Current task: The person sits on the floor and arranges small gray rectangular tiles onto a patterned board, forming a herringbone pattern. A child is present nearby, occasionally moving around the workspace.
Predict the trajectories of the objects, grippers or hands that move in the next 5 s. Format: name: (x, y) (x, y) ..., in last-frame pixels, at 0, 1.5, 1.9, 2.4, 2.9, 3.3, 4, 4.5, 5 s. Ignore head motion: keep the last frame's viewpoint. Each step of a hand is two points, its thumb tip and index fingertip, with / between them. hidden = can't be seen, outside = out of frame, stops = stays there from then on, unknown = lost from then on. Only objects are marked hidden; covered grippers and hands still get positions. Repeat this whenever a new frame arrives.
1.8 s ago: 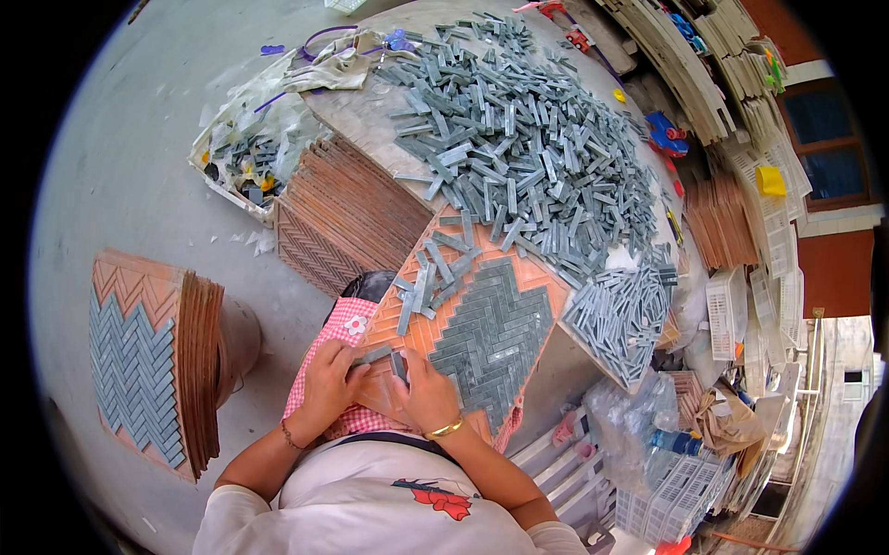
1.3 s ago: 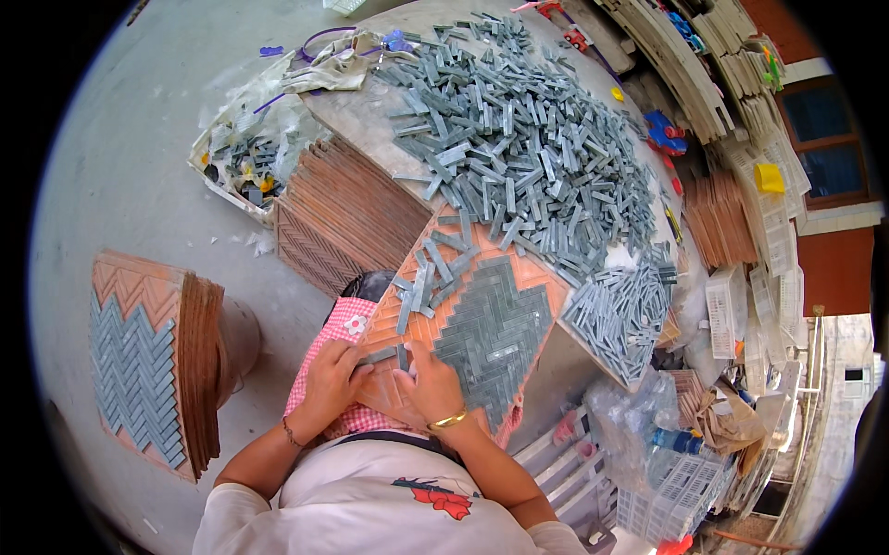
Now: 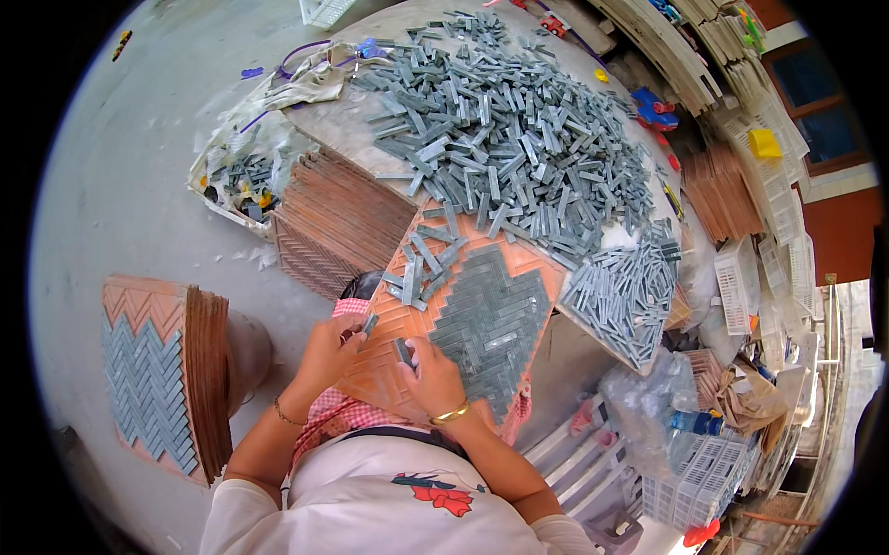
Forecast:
small gray rectangular tile: (369, 325) (379, 353) (372, 354) (372, 354) (372, 354) (372, 354) hidden hidden hidden
small gray rectangular tile: (403, 352) (392, 365) (396, 374) (396, 374) (396, 374) (396, 374) hidden hidden hidden
small gray rectangular tile: hidden hidden hidden (393, 286) (377, 333) (378, 335) stops
small gray rectangular tile: hidden hidden hidden (417, 274) (392, 347) (396, 352) (398, 351) hidden hidden
left hand: (363, 343)/(364, 325) (367, 365)/(369, 348) (393, 312)/(382, 294) (381, 301)/(375, 290) (358, 340)/(359, 334) (363, 346)/(367, 330) (369, 350)/(380, 332) (369, 336)/(373, 324) (374, 301)/(377, 289)
right hand: (401, 366)/(411, 344) (392, 379)/(396, 359) (405, 316)/(420, 305) (410, 284)/(425, 272) (402, 355)/(403, 337) (402, 361)/(399, 341) (400, 356)/(400, 340) (400, 365)/(401, 349) (409, 320)/(415, 309)

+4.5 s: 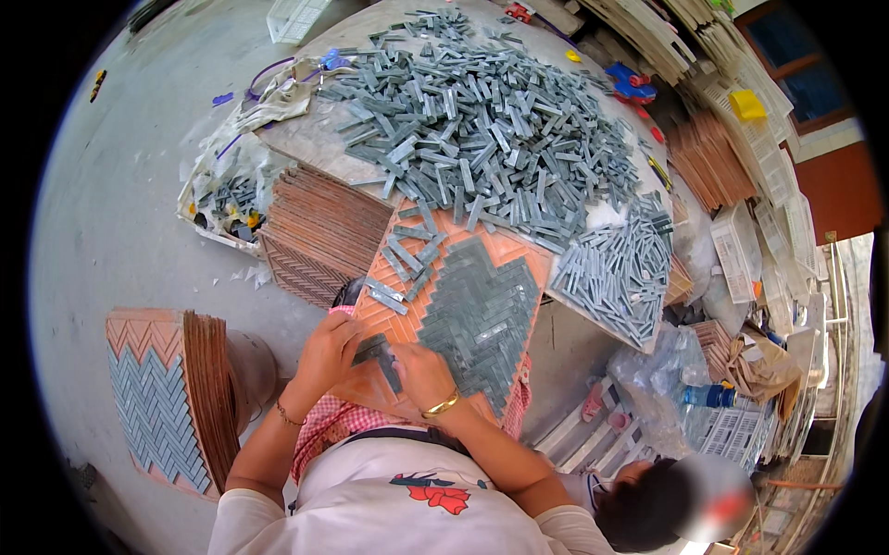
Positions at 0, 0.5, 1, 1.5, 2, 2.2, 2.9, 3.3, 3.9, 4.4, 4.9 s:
small gray rectangular tile: (388, 302) (389, 305) (391, 333) hidden hidden hidden hidden hidden hidden hidden hidden
small gray rectangular tile: (383, 290) (383, 290) (383, 290) (389, 293) (366, 325) (366, 332) (366, 328) hidden hidden hidden hidden
small gray rectangular tile: hidden hidden hidden hidden hidden hidden (387, 263) (387, 263) (393, 260) (366, 319) (374, 317)
left hand: (360, 340)/(362, 328) (360, 305)/(362, 293) (362, 326)/(362, 319) (373, 295)/(383, 280) (359, 335)/(359, 317) (357, 341)/(358, 326) (348, 333)/(357, 320) (354, 333)/(364, 323) (387, 262)/(404, 247) (358, 332)/(361, 313) (361, 327)/(365, 313)
right hand: (395, 366)/(393, 350) (398, 320)/(402, 309) (396, 339)/(392, 321) (416, 339)/(414, 313) (455, 363)/(458, 347) (453, 360)/(456, 344) (457, 363)/(460, 349) (455, 360)/(458, 347) (396, 293)/(397, 286) (387, 327)/(390, 309) (402, 335)/(403, 314)

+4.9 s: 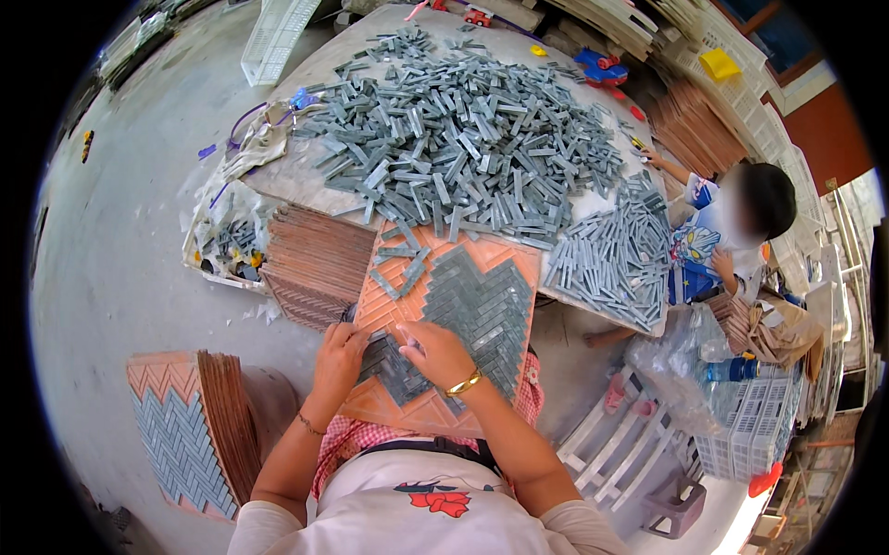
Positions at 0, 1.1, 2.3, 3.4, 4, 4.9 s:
small gray rectangular tile: (385, 284) (385, 284) (369, 326) hidden hidden hidden
left hand: (365, 348)/(366, 334) (347, 329)/(349, 322) (354, 338)/(358, 325) (336, 349)/(337, 341) (368, 305)/(370, 295) (372, 328)/(367, 314)
right hand: (403, 350)/(401, 330) (395, 353)/(399, 344) (439, 367)/(444, 366) (400, 321)/(408, 308) (408, 337)/(411, 322) (416, 281)/(409, 267)

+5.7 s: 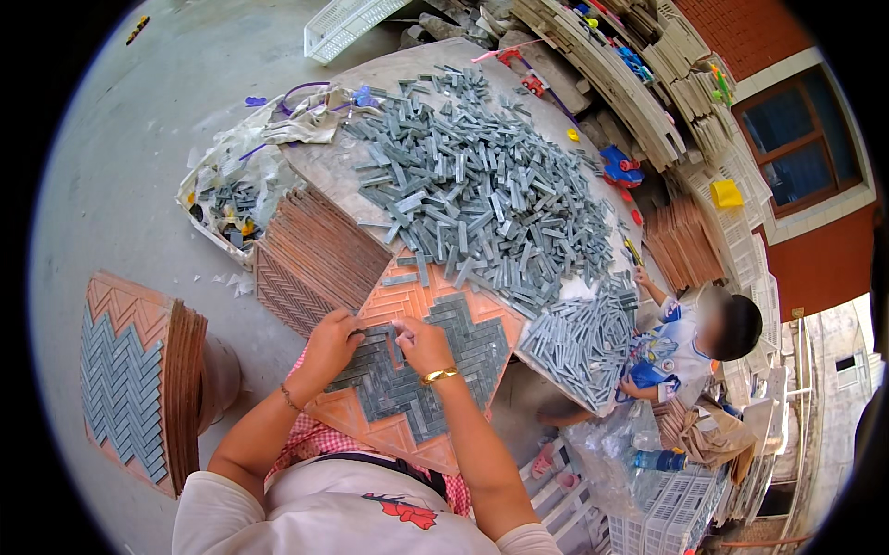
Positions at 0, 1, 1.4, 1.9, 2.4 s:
small gray rectangular tile: (400, 280) (400, 280) (404, 278) (386, 299) (377, 314)
small gray rectangular tile: (422, 271) (422, 271) (424, 262) (412, 316) (398, 322)
left hand: (360, 338)/(361, 327) (363, 335)/(363, 327) (389, 296)/(388, 281) (369, 306)/(369, 301) (359, 318)/(363, 312)
right hand: (399, 337)/(395, 321) (403, 337)/(407, 324) (421, 274)/(433, 259) (412, 326)/(411, 303) (402, 331)/(396, 311)

